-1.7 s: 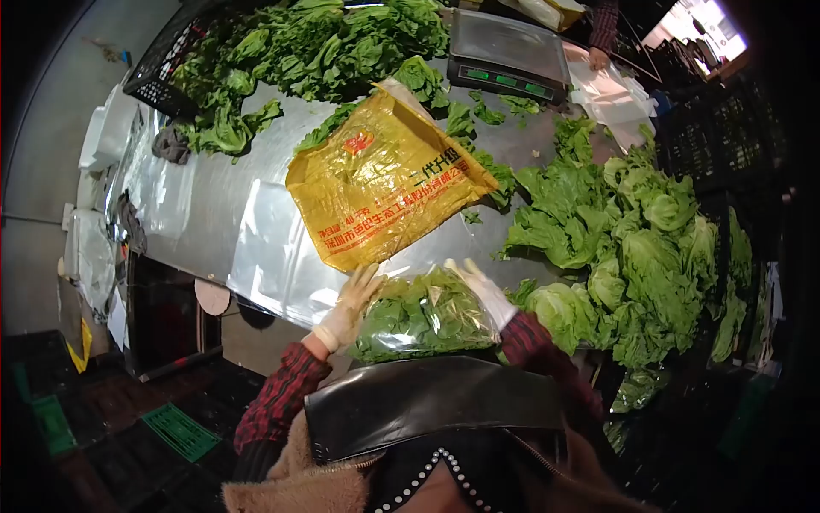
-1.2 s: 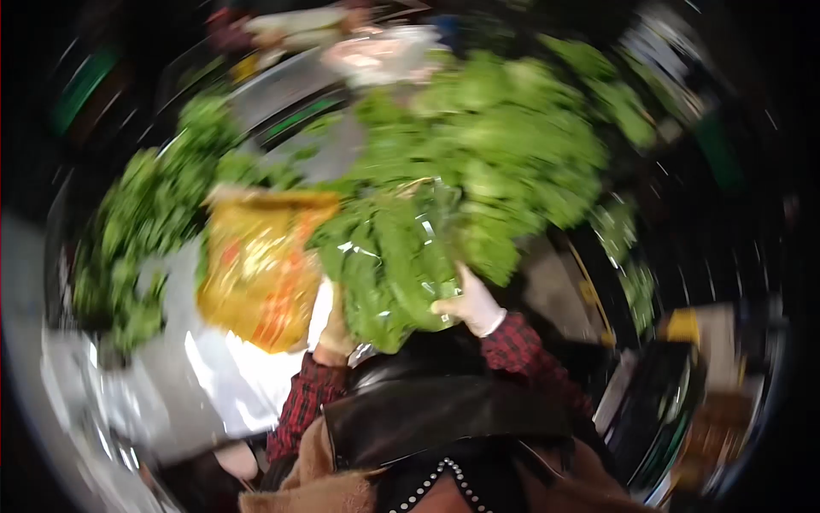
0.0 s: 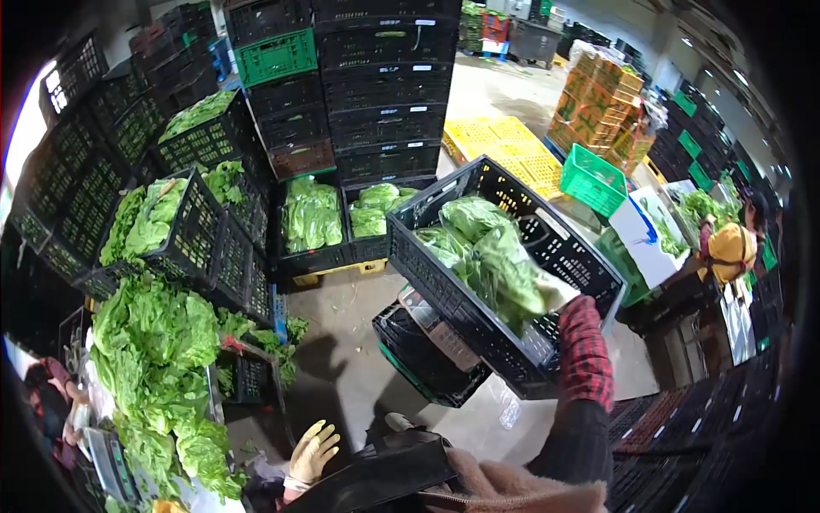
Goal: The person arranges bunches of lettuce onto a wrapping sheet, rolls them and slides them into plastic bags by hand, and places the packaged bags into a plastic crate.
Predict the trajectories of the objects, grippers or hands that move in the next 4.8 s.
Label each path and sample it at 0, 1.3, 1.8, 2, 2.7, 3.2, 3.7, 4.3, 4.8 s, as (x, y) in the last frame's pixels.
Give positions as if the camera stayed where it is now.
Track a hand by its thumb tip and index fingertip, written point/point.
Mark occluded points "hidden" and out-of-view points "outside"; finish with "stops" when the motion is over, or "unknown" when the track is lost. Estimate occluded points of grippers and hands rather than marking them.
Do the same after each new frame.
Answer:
pale compact lettuce head: (205, 455) (202, 468) (208, 452) (162, 460) outside outside outside outside outside
darker leafy lettuce head: (144, 459) (144, 459) (144, 459) (144, 459) (144, 459) (144, 459) (133, 437) (138, 478) (147, 472)
left hand: (314, 438)/(320, 421) outside outside outside outside outside outside outside outside
right hand: (536, 278)/(521, 267) (200, 478)/(161, 459) (192, 464)/(175, 452) (142, 467)/(130, 463) (154, 458)/(128, 441) (193, 478)/(185, 471) (146, 438)/(141, 424) (157, 483)/(126, 449) (165, 473)/(141, 446)

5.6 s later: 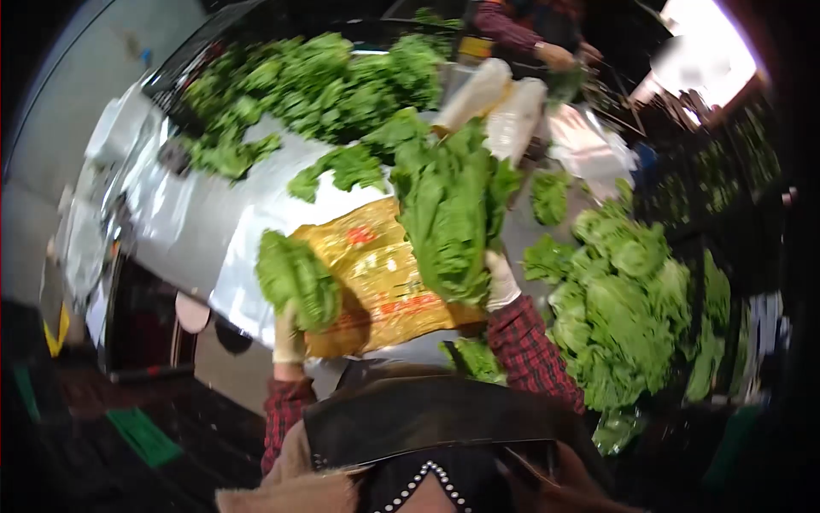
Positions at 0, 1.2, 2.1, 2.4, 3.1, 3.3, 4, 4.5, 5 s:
yellow woven wrapping sheet: (378, 280) (379, 275) (398, 273) (390, 281) (427, 351) (423, 361) (404, 331) (396, 326) (390, 327)
pale compact lettuce head: (297, 282) (335, 274) (341, 260) (353, 278) hidden hidden hidden hidden hidden
darker leafy lettuce head: (452, 215) (397, 257) (403, 255) (392, 234) hidden hidden hidden hidden hidden
clear plastic bag: hidden hidden hidden hidden hidden hidden (293, 279) (278, 275) (278, 279)
left hand: (290, 304)/(292, 286) (294, 297)/(300, 294) (302, 269)/(308, 266) (331, 233)/(338, 221) (410, 327)/(420, 312) (410, 314)/(427, 290) (321, 287)/(317, 284) (314, 288)/(319, 279) (319, 320)/(333, 293)
right hand: (483, 248)/(455, 239) (475, 257)/(472, 244) (474, 272)/(463, 248) (398, 286)/(395, 284) (447, 381)/(399, 303) (443, 390)/(422, 306) (423, 349)/(425, 292) (407, 338)/(404, 295) (404, 330)/(399, 294)

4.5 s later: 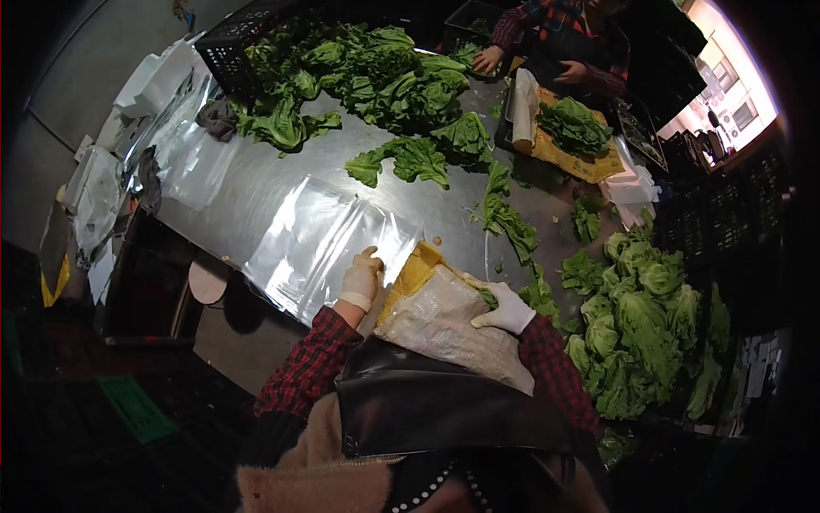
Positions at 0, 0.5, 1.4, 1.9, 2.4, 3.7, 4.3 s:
yellow woven wrapping sheet: (446, 317) (441, 318) (445, 317) (459, 316) (468, 320) (442, 289) (444, 281)
clear plastic bag: (340, 250) (343, 254) (419, 310) (444, 318) (448, 325) (440, 297) (434, 283)
left hand: (375, 269)/(381, 261) (379, 302)/(400, 276) (386, 320)/(405, 279) (410, 325)/(439, 286) (422, 298)/(456, 257) (416, 307)/(425, 304) (405, 269)/(396, 242)
right hand: (475, 325)/(472, 284) (468, 318)/(463, 284) (467, 320)/(472, 296) (466, 325)/(474, 289) (468, 324)/(475, 285) (477, 284)/(486, 273) (491, 264)/(483, 258)

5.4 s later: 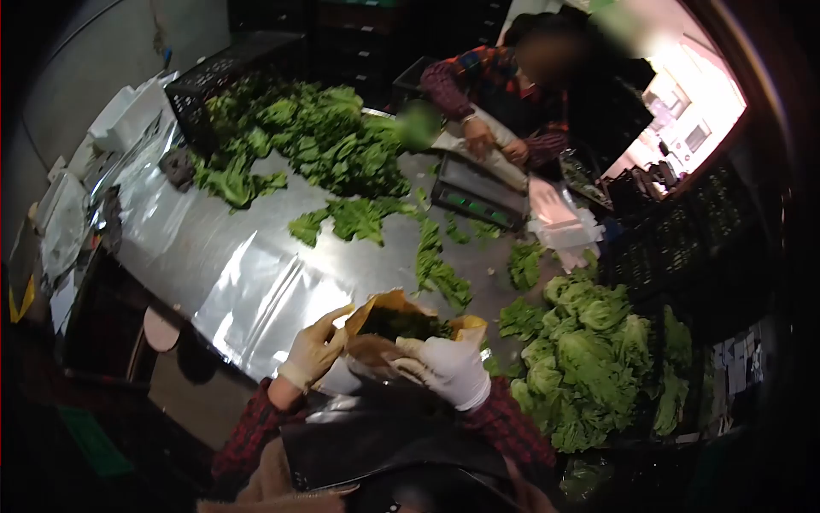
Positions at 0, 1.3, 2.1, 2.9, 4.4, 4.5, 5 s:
yellow woven wrapping sheet: (400, 340) (422, 318) (391, 269) (396, 280) stops
clear plastic bag: (365, 372) (396, 367) (431, 377) (426, 370) (420, 399) (427, 399) (399, 403)
left hand: (342, 331)/(350, 309) (361, 343)/(358, 350) (355, 368)/(369, 368) (338, 379)/(357, 367) (317, 376)/(324, 371) (317, 374)/(324, 371) (331, 372)/(326, 371)
right hand: (403, 369)/(409, 334) (441, 332)/(431, 314) (417, 335)/(412, 295) (464, 367)/(467, 341) (493, 414)/(489, 387) (472, 391)/(479, 345) (332, 346)/(336, 340)

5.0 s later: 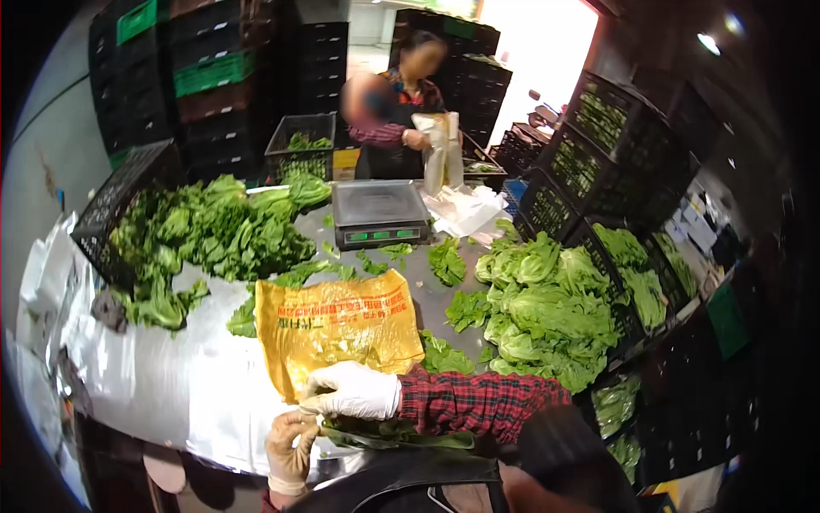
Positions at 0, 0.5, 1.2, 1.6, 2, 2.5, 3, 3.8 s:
clear plastic bag: (391, 430) (378, 417) (359, 401) (355, 431) (354, 446) (376, 420) (385, 419) (422, 410)
left hand: (321, 433)/(317, 434) (326, 436)/(316, 429) (337, 443)/(335, 435) (334, 443)/(332, 434) (329, 451)/(326, 438) (350, 466)/(351, 449) (311, 416)/(316, 414) (428, 407)/(420, 393)
right hand: (307, 409)/(309, 404) (368, 386)/(361, 381) (332, 435)/(339, 427) (324, 433)/(335, 432) (330, 445)/(337, 433) (355, 461)/(357, 446) (345, 394)/(348, 392) (609, 485)/(608, 482)

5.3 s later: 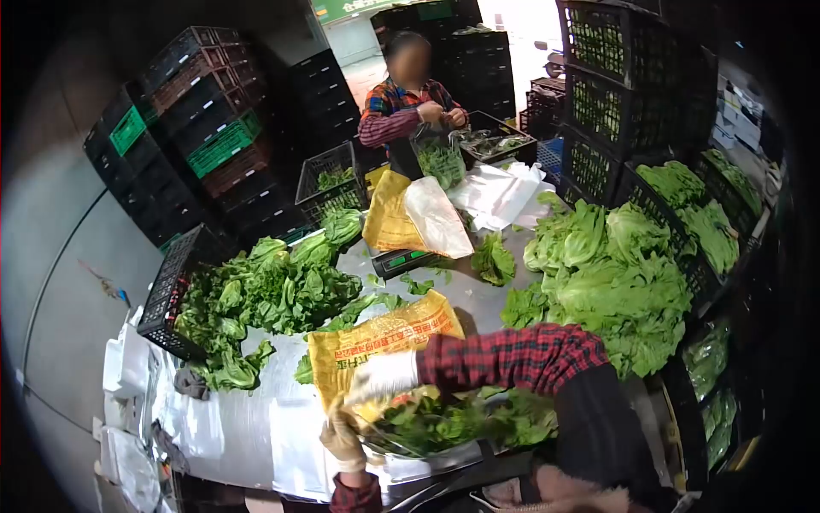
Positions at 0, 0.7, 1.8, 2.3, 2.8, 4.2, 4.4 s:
pale compact lettuce head: hidden hidden hidden hidden hidden (459, 436) (440, 467)
darker leafy lettuce head: hidden hidden hidden hidden hidden (384, 445) (366, 466)
clear plastic bag: (442, 423) (435, 453) (409, 440) (424, 441) (427, 449) (417, 438) (399, 464)
left hand: (337, 409)/(342, 400) (365, 434)/(328, 399) (358, 445)/(351, 417) (351, 427)/(356, 422) (386, 458)/(388, 428) (370, 464)/(389, 440) (360, 494)/(373, 462)
right hand: (350, 399)/(366, 397) (343, 437)/(357, 437) (465, 437)/(449, 414) (471, 403)/(468, 414) (468, 439)/(451, 418) (505, 482)/(503, 410) outside/(470, 458)

